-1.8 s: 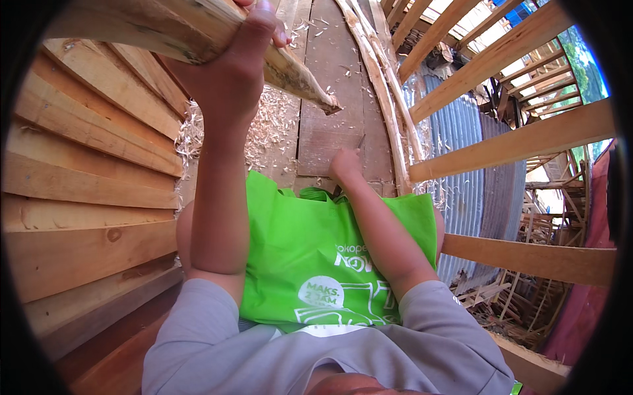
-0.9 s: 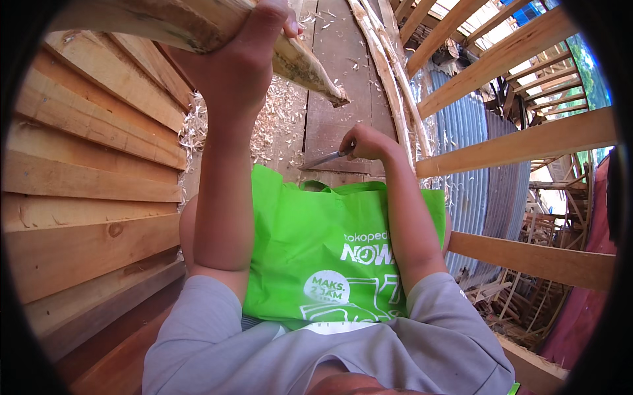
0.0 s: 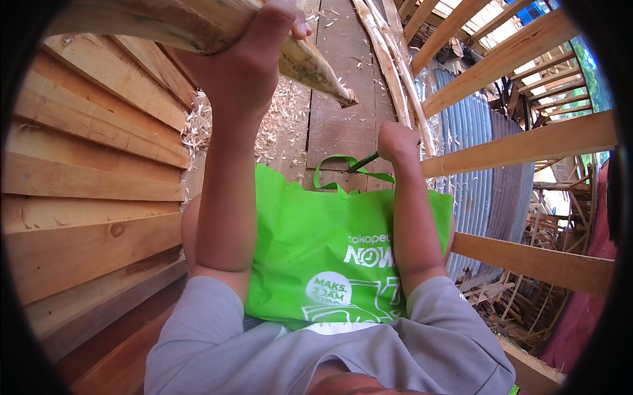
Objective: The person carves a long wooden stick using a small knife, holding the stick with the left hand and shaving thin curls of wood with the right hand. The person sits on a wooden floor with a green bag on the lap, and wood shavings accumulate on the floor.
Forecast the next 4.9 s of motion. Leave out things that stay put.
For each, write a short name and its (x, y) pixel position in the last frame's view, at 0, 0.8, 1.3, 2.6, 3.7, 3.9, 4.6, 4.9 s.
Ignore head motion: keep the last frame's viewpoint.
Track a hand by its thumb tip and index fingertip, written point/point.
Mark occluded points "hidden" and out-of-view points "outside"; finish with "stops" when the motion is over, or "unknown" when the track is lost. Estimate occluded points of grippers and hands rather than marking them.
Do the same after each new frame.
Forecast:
long carved wooden stick: (287, 55) (294, 56) (292, 55) (263, 46) (293, 45) (291, 46) (274, 42) (281, 41)
small knife: (366, 161) (337, 144) (315, 151) (318, 153) (370, 122) (307, 116) (367, 119) (299, 134)
right hand: (383, 143)/(382, 139) (365, 141)/(358, 136) (341, 146)/(333, 142) (340, 149)/(333, 143) (354, 138)/(357, 137) (320, 137)/(322, 132) (340, 141)/(345, 141) (313, 143)/(317, 143)

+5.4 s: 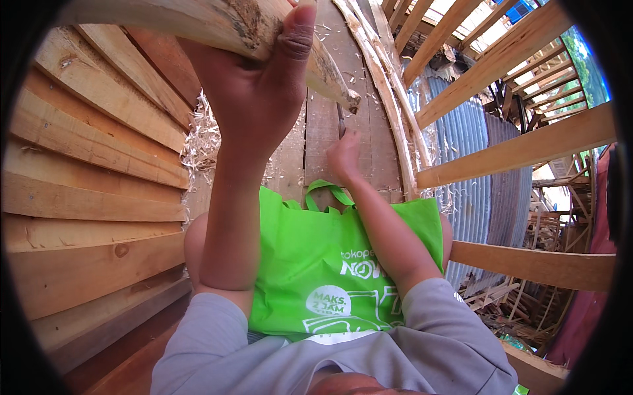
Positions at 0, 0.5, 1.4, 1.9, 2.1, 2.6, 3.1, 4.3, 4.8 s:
long carved wooden stick: (310, 61) (308, 61) (293, 56) (292, 55) (288, 55) (288, 60) (286, 63) (260, 59) (277, 78)
small knife: (341, 123) (315, 128) (314, 124) (306, 123) (304, 132) (304, 146) (295, 137) (329, 154) (336, 100)
left hand: (305, 12)/outside (310, 12)/outside (293, 1)/outside (290, 2)/outside (285, 4)/outside (283, 6)/outside (281, 9)/outside (249, 13)/outside (276, 28)/(242, 7)
right hand: (336, 142)/(345, 132) (327, 145)/(329, 125) (310, 168)/(321, 133) (305, 163)/(317, 131) (309, 165)/(318, 133) (300, 181)/(311, 150) (300, 178)/(311, 148) (342, 154)/(353, 161) (338, 123)/(343, 120)

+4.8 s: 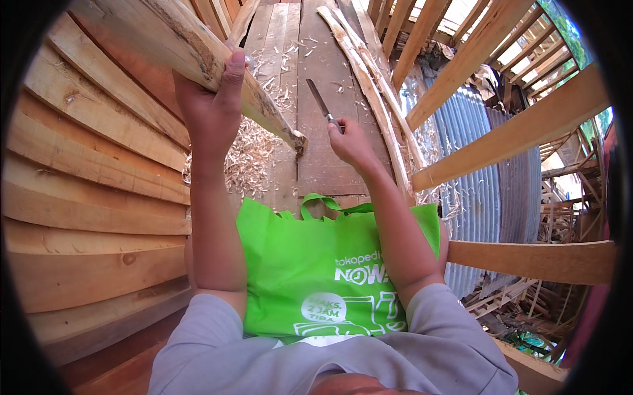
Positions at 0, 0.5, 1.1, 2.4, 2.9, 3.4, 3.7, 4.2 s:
long carved wooden stick: (247, 96) (240, 103) (242, 109) (239, 115) (240, 117) (237, 119) (252, 113) (249, 113)
small knife: (324, 110) (297, 136) (282, 127) (292, 139) (287, 135) (283, 137) (298, 146) (290, 136)
left hand: (237, 52)/(211, 37) (237, 68)/(225, 59) (239, 90)/(230, 69) (225, 108)/(218, 88) (235, 111)/(226, 88) (233, 106)/(225, 84) (250, 98)/(238, 75) (248, 96)/(234, 73)
right hand: (328, 132)/(334, 129) (305, 144)/(302, 160) (302, 137)/(300, 151) (304, 142)/(302, 154) (306, 144)/(304, 160) (296, 138)/(297, 152) (308, 145)/(305, 163) (302, 137)/(299, 157)

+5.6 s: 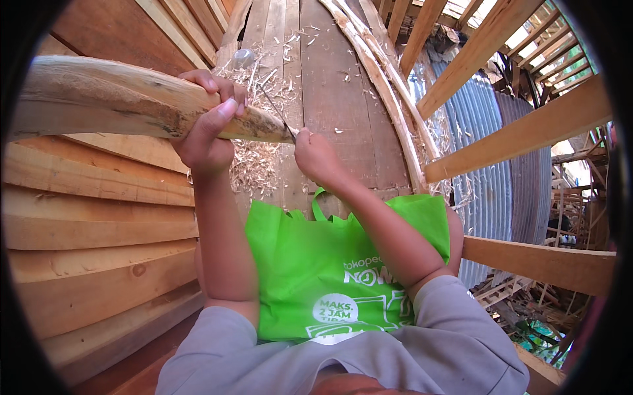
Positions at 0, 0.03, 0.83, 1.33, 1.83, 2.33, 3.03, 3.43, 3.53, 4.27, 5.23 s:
long carved wooden stick: (235, 120) (236, 120) (238, 121) (240, 116) (249, 113) (248, 113) (231, 115) (234, 115) (234, 115) (238, 113) (261, 109)
small knife: (284, 121) (281, 118) (288, 130) (288, 126) (308, 130) (312, 134) (311, 137) (313, 123) (313, 123) (309, 117) (337, 94)
left hand: (224, 103)/(209, 81) (226, 102)/(209, 79) (231, 101)/(212, 80) (232, 95)/(208, 76) (239, 93)/(216, 71) (235, 93)/(215, 73) (218, 92)/(202, 75) (224, 91)/(211, 73) (224, 91)/(210, 74) (230, 88)/(213, 70) (269, 93)/(250, 81)
right hand: (307, 131)/(306, 152) (306, 131)/(304, 151) (304, 133)/(300, 151) (305, 133)/(301, 151) (315, 131)/(313, 148) (323, 133)/(323, 149) (316, 131)/(316, 140) (319, 141)/(315, 143) (318, 141)/(314, 141) (312, 130)/(309, 144) (330, 101)/(334, 117)

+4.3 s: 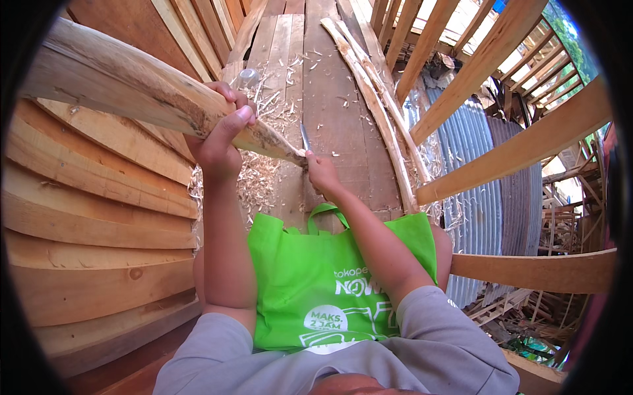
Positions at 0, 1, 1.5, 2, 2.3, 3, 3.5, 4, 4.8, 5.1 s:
long carved wooden stick: (249, 134) (270, 132) (268, 133) (270, 115) (268, 137) (260, 136) (273, 141) (263, 139) (254, 136) (257, 137)
small knife: (306, 141) (333, 120) (321, 150) (315, 151) (310, 155) (297, 137) (318, 150) (316, 151) (318, 151) (320, 147)
left hand: (244, 112)/(230, 94) (277, 118)/(262, 107) (263, 101)/(248, 88) (267, 90)/(240, 79) (270, 102)/(254, 93) (253, 108)/(233, 102) (271, 121)/(252, 114) (256, 121)/(236, 113) (248, 119)/(228, 112) (247, 119)/(229, 114)
right hand: (309, 153)/(305, 166) (327, 127)/(330, 142) (312, 148)/(316, 155) (298, 158)/(306, 149) (303, 161)/(307, 159) (320, 146)/(317, 159) (327, 151)/(323, 160) (323, 150)/(322, 164) (330, 147)/(329, 165) (327, 144)/(327, 162)

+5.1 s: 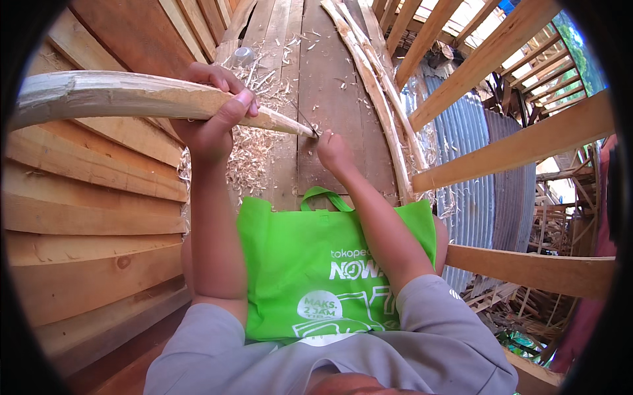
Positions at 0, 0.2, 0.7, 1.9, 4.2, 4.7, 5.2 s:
long carved wooden stick: (247, 115) (243, 117) (231, 117) (222, 111) (245, 120) (239, 121) (234, 109)
small knife: (313, 128) (309, 136) hidden hidden (335, 171) stops
left hand: (237, 95)/(217, 90) (240, 96)/(217, 91) (234, 95)/(212, 91) (234, 93)/(211, 91) (238, 81)/(219, 70) (241, 87)/(222, 84) (244, 91)/(221, 85)
right hand: (320, 126)/(319, 144) (318, 129)/(319, 148) (301, 126)/(304, 146) (299, 130)/(301, 144) unknown

